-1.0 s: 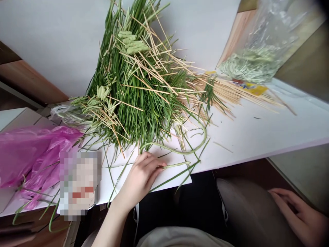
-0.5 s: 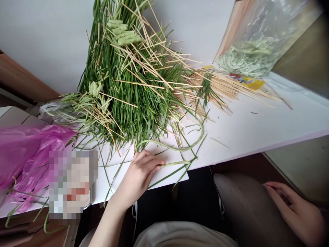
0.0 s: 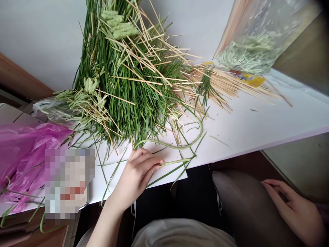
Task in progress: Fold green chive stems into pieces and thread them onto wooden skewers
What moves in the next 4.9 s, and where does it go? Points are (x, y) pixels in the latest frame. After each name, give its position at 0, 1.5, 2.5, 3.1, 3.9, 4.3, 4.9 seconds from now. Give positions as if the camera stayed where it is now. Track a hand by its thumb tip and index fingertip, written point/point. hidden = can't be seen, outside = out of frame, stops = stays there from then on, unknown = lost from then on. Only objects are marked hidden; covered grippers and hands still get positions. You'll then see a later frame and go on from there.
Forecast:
long pale green stem: (172, 147) (171, 146) (171, 146) (166, 144) (148, 144) (157, 145) (166, 143)
left hand: (159, 166)/(165, 163) (160, 167)/(166, 164) (162, 166)/(166, 164) (161, 163)/(163, 157) (125, 158)/(126, 155) (165, 172)/(165, 166) (161, 164)/(163, 163)

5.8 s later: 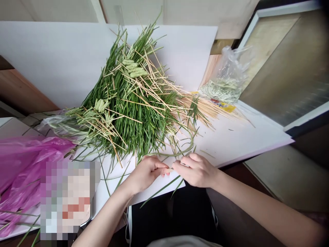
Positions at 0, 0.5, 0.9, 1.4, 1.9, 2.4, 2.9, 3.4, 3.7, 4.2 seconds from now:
long pale green stem: (167, 155) (171, 158) (170, 159) (181, 155) (183, 167) (176, 159) (178, 159) (179, 166) (180, 165) (184, 176)
left hand: (167, 169)/(167, 179) (162, 173)/(163, 171) (152, 164)/(152, 163) (138, 125)/(135, 124) (136, 169)/(134, 163) (130, 165)/(131, 162) (140, 173)/(139, 164) (138, 168)/(139, 168) (144, 171)/(144, 170) (154, 178)/(153, 177)
right hand: (181, 162)/(180, 169) (163, 135)/(169, 141) (120, 102)/(115, 94) (132, 147)/(131, 146) (140, 157)/(136, 157) (148, 157)/(143, 157) (152, 160)/(148, 163) (169, 150)/(163, 157) (158, 163)/(157, 166) (155, 173)/(166, 185)

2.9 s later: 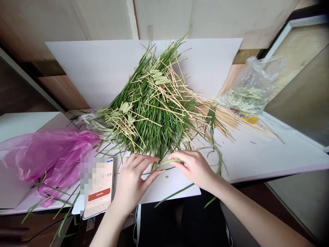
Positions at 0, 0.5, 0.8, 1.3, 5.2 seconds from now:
long pale green stem: (198, 163) (197, 171) (199, 169) (203, 180) (188, 173)
left hand: (160, 170)/(159, 162) (158, 166)/(158, 166) (163, 170)/(163, 168) (172, 178)/(171, 177) (172, 189)/(181, 199)
right hand: (172, 161)/(168, 163) (188, 153)/(182, 159) (177, 164)/(175, 167) (173, 173)/(183, 187) (186, 187)/(184, 192)

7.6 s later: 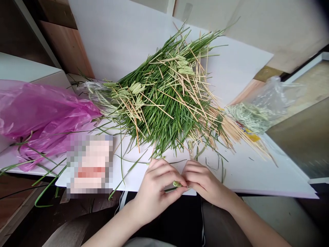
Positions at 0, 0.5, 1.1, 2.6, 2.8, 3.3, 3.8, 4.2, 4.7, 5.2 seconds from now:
long pale green stem: (195, 175) (194, 188) (186, 181) (218, 174) (203, 172) (187, 175) (179, 169) (182, 176) (181, 175) (183, 180)
left hand: (189, 187)/(187, 187) (192, 191)/(188, 188) (183, 180)/(173, 171) (171, 167)/(167, 174) (159, 156)/(160, 146) (185, 182)/(182, 176) (174, 169)/(173, 170) (180, 179)/(174, 179) (181, 172)/(172, 191) (185, 175)/(179, 192)
right hand: (182, 179)/(183, 189) (183, 179)/(183, 189) (181, 178)/(178, 183) (208, 166)/(205, 165) (188, 169)/(182, 164) (182, 179)/(170, 155) (182, 168)/(181, 177) (179, 173)/(186, 187) (184, 173)/(189, 189) (185, 177)/(182, 177)

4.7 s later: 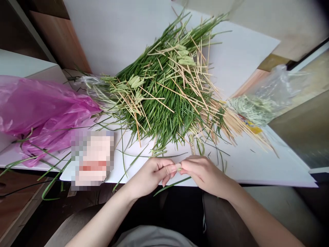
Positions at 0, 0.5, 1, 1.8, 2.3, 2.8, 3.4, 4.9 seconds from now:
long pale green stem: (182, 168) (184, 172) (202, 154) (190, 167) (193, 173) (195, 174) (203, 184) (184, 165)
left hand: (182, 165)/(173, 183) (186, 167)/(180, 184) (166, 141)/(163, 145) (183, 165)/(181, 168) (194, 173)/(193, 179) (196, 168)/(186, 184) (210, 177)/(193, 195) (188, 168)/(186, 167)
right hand: (185, 166)/(190, 181) (186, 170)/(183, 170) (197, 153)/(193, 152) (190, 167)/(194, 176) (189, 168)/(197, 182) (196, 170)/(202, 184) (202, 182)/(201, 180) (182, 171)/(172, 147)

